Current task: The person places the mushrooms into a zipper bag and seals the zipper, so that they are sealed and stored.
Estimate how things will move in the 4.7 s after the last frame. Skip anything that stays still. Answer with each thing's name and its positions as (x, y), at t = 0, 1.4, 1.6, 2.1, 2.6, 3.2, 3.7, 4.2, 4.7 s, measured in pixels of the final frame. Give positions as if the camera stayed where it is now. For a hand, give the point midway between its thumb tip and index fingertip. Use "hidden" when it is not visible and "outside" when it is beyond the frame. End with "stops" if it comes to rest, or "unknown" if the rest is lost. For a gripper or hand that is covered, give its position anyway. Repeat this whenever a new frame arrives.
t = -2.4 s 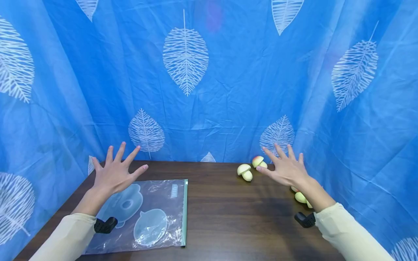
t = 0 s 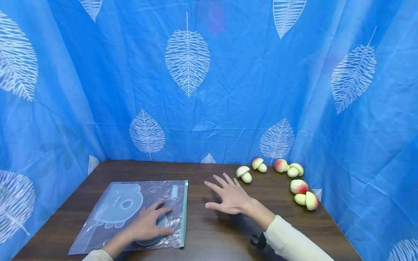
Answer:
right hand: (207, 194) (186, 202) stops

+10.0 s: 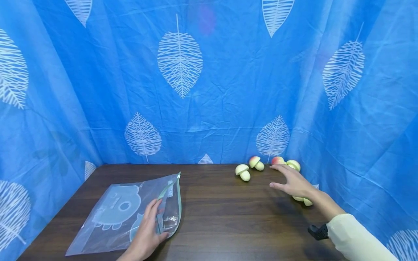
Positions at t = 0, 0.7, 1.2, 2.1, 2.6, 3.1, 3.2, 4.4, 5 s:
yellow toy mushroom with red-tipped cap: (305, 199) (305, 199) (305, 195) (299, 193) (283, 188) (269, 184) (267, 184) (226, 183) (206, 183)
right hand: (272, 176) (294, 184) (303, 192) (300, 194) (283, 187) (270, 185) (268, 184) (228, 186) (207, 184)

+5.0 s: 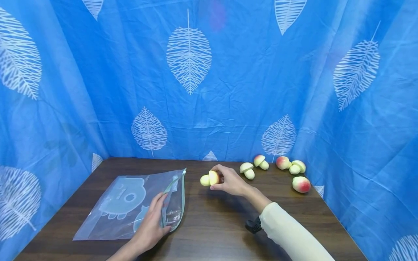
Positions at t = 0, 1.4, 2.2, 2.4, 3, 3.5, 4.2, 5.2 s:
yellow toy mushroom with red-tipped cap: (211, 179) (179, 188) (176, 192) (176, 194) (178, 187) (175, 186) (164, 189) (164, 189)
right hand: (212, 181) (180, 191) (177, 194) (177, 197) (178, 190) (179, 190) (182, 187) (218, 178)

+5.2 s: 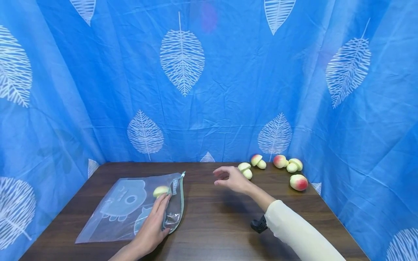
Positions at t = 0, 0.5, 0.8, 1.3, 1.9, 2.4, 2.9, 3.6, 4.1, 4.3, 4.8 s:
pale yellow toy mushroom: (246, 170) (246, 170) (246, 170) (246, 170) (245, 170) (246, 169) (242, 169) (223, 172) (206, 172) (197, 176) (180, 185)
right hand: (215, 179) (235, 175) (243, 173) (251, 173) (249, 173) (250, 173) (247, 172) (228, 175) (211, 175) (202, 177) (185, 187)

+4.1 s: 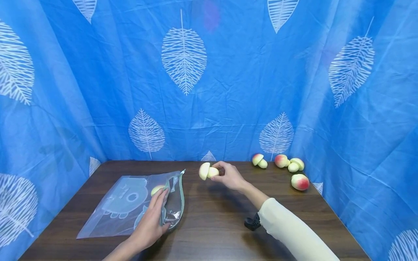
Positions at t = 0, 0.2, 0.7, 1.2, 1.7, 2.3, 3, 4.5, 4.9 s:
pale yellow toy mushroom: (208, 171) (198, 175) (182, 184) (180, 189) (177, 190) (175, 190) (168, 194) stops
right hand: (212, 174) (203, 177) (186, 186) (185, 191) (181, 193) (180, 192) (181, 187) (236, 174) (251, 169)

